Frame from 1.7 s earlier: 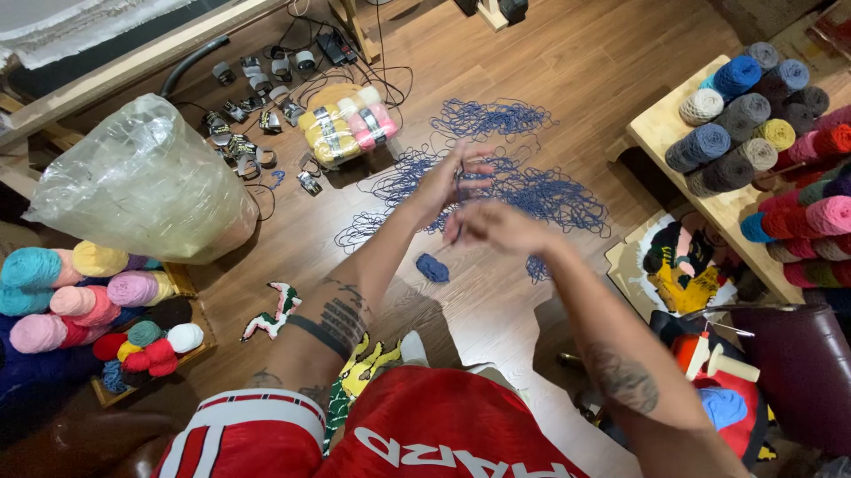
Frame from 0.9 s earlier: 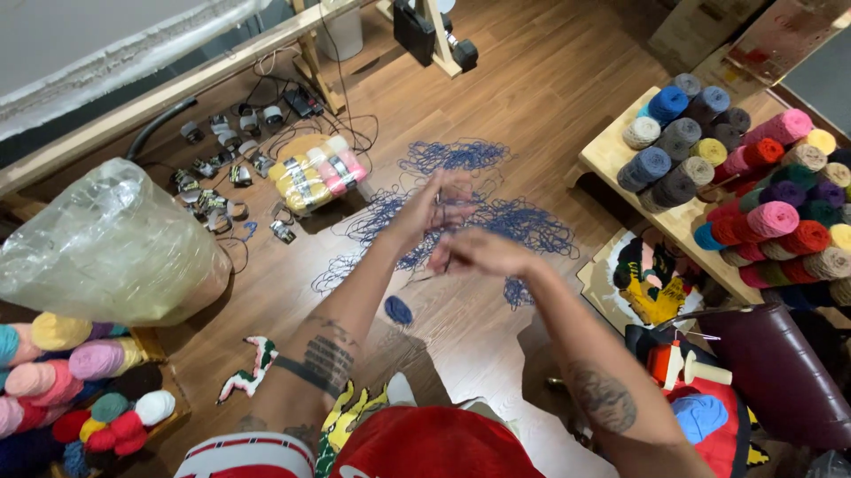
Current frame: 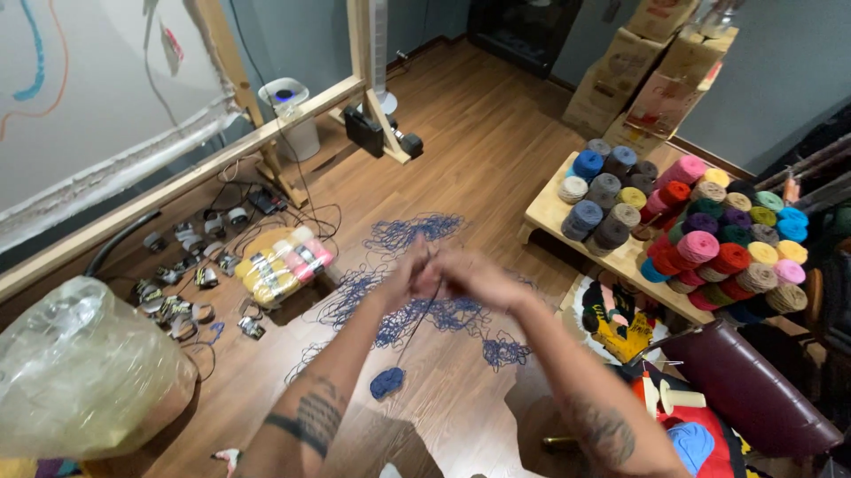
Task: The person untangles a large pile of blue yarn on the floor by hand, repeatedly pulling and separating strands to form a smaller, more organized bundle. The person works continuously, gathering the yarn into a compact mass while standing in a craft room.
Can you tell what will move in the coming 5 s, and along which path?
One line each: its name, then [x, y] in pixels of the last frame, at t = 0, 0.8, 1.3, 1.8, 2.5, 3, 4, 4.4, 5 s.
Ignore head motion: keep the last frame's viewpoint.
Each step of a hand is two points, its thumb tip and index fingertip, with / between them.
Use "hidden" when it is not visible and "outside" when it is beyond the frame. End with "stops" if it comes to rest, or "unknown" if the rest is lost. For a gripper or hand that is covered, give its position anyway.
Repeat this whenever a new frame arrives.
dark blue yarn: [428, 289] [447, 292] [471, 296] [471, 297] [487, 284] [459, 275] [473, 313] [490, 317] [488, 305]
left hand: [421, 234]/[445, 266] [460, 233]/[480, 247] [495, 242]/[512, 250] [489, 322]/[500, 336] [490, 300]/[500, 310] [467, 215]/[489, 222] [481, 368]/[477, 387] [509, 276]/[525, 289] [517, 319]/[530, 332]
right hand: [435, 257]/[423, 279] [475, 254]/[460, 265] [466, 322]/[466, 310] [553, 185]/[537, 195] [549, 200]/[527, 207] [456, 281]/[439, 299] [595, 220]/[565, 231] [472, 352]/[462, 338] [588, 293]/[548, 286]

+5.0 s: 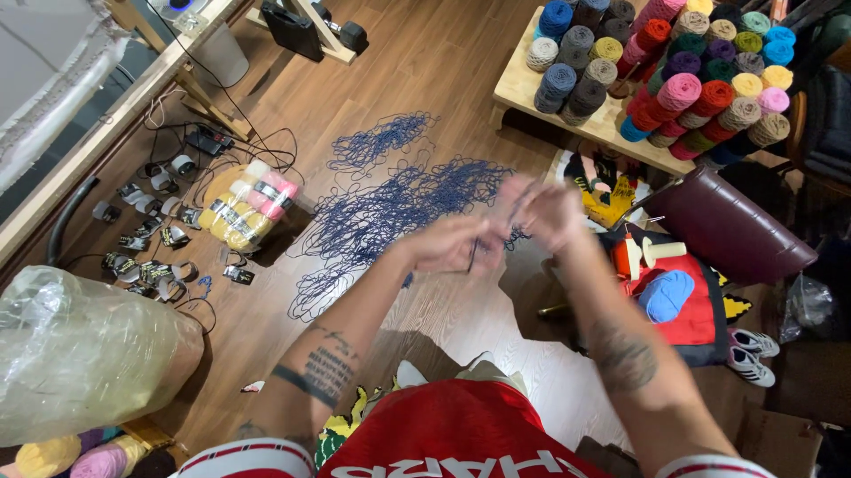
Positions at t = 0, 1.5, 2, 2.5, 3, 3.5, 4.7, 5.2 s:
dark blue yarn: [459, 212] [478, 227] [485, 240] [457, 224] [476, 235] [473, 233] [472, 224] [484, 232]
left hand: [489, 223]/[506, 233] [486, 228]/[501, 243] [469, 287]/[471, 296] [472, 190]/[498, 205] [490, 199]/[508, 205] [455, 261]/[461, 278] [483, 186]/[511, 199] [495, 223]/[509, 240]
right hand: [566, 175]/[522, 177] [523, 243]/[520, 237] [613, 132]/[586, 140] [468, 233]/[448, 240] [460, 274]/[459, 265] [626, 127]/[609, 145] [485, 219]/[476, 239] [550, 208]/[541, 213]

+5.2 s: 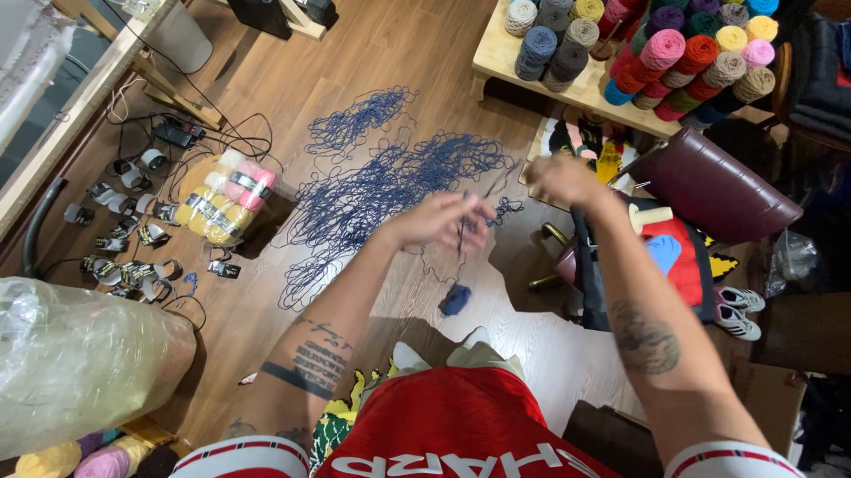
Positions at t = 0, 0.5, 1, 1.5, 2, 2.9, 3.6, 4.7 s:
dark blue yarn: [465, 206] [476, 196] [451, 203] [480, 189] [447, 201] [455, 203] [451, 204] [372, 217]
left hand: [475, 196]/[492, 212] [471, 193]/[502, 212] [465, 108]/[493, 119] [491, 236]/[490, 254] [461, 125]/[456, 156] [465, 168]/[481, 206] [453, 171]/[433, 201] [410, 231]/[420, 226]
right hand: [531, 175]/[523, 181] [502, 106]/[480, 146] [444, 253]/[448, 263] [526, 74]/[496, 99] [457, 231]/[461, 255] [473, 160]/[464, 188] [458, 216]/[460, 243] [326, 172]/[328, 198]

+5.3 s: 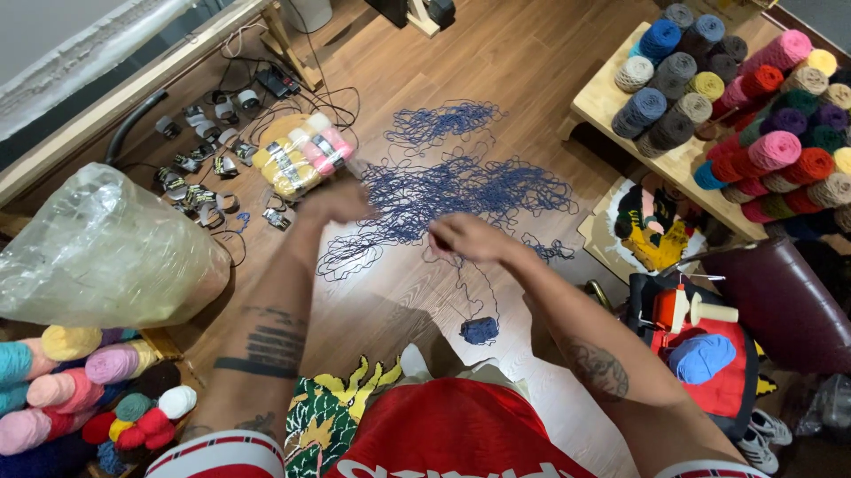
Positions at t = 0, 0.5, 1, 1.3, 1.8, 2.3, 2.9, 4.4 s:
dark blue yarn: [419, 212] [427, 212] [406, 208] [420, 223] [416, 203] [415, 190] [426, 200] [401, 203]
left hand: [381, 219]/[368, 214] [404, 156]/[429, 170] [435, 259]/[430, 221] [422, 173]/[441, 192] [398, 164]/[436, 179] [398, 119]/[422, 116] [428, 197]/[447, 200] [420, 224]/[443, 229]
right hand: [432, 227]/[435, 252] [433, 200]/[419, 208] [393, 150]/[384, 171] [435, 168]/[437, 193] [404, 149]/[399, 164] [412, 233]/[390, 225] [421, 107]/[389, 154] [383, 135]/[385, 140]

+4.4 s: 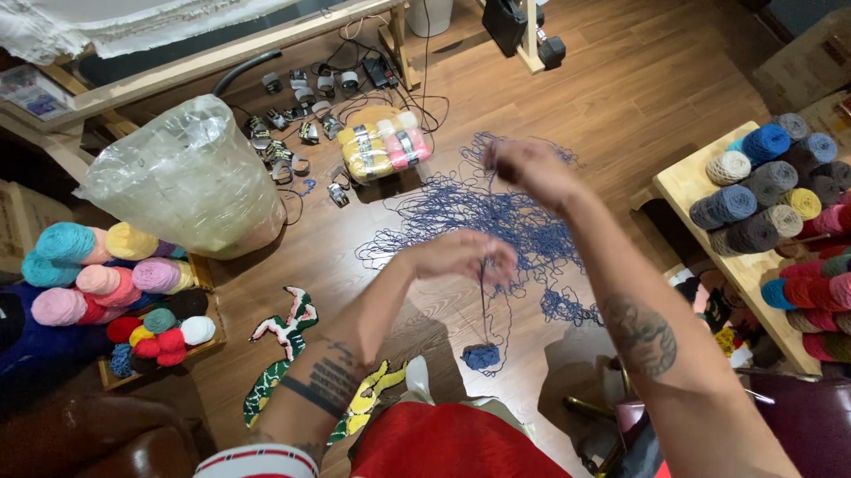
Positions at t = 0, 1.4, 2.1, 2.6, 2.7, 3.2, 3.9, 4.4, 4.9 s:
dark blue yarn: [485, 219] [477, 228] [465, 226] [508, 225] [497, 223] [482, 231] [456, 233] [495, 229] [469, 231]
left hand: [498, 245]/[516, 257] [460, 168]/[464, 153] [441, 107]/[460, 108] [508, 275]/[528, 284] [506, 238]/[531, 246] [446, 165]/[469, 172] [437, 143]/[452, 141] [518, 271]/[530, 277] [455, 152]/[470, 156]
right hand: [492, 153]/[489, 158] [484, 211]/[467, 223] [478, 262]/[454, 273] [534, 102]/[521, 107] [520, 145]/[506, 155] [479, 210]/[458, 224] [471, 281]/[458, 285] [498, 158]/[484, 159] [484, 271]/[473, 280]

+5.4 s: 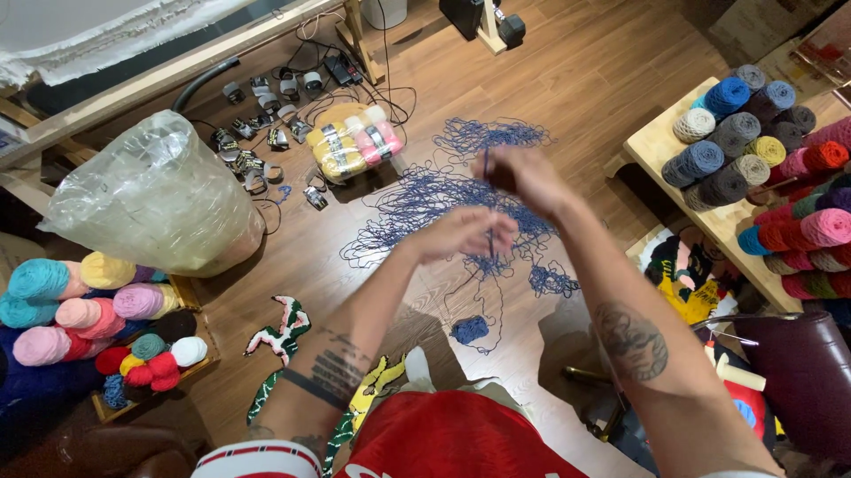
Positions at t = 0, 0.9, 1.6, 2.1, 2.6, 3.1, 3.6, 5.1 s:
dark blue yarn: [487, 206] [483, 221] [476, 217] [492, 220] [490, 221] [508, 220] [517, 225] [474, 217]
left hand: [497, 215]/[514, 226] [500, 251]/[502, 270] [427, 218]/[436, 218] [498, 190]/[505, 192] [463, 173]/[459, 194] [515, 180]/[534, 185] [496, 179]/[522, 204] [456, 114]/[472, 116]
right hand: [488, 149]/[478, 162] [474, 141]/[450, 157] [491, 224]/[474, 235] [516, 183]/[470, 211] [495, 226]/[480, 234] [533, 184]/[491, 206] [521, 186]/[499, 202] [480, 286]/[473, 304]

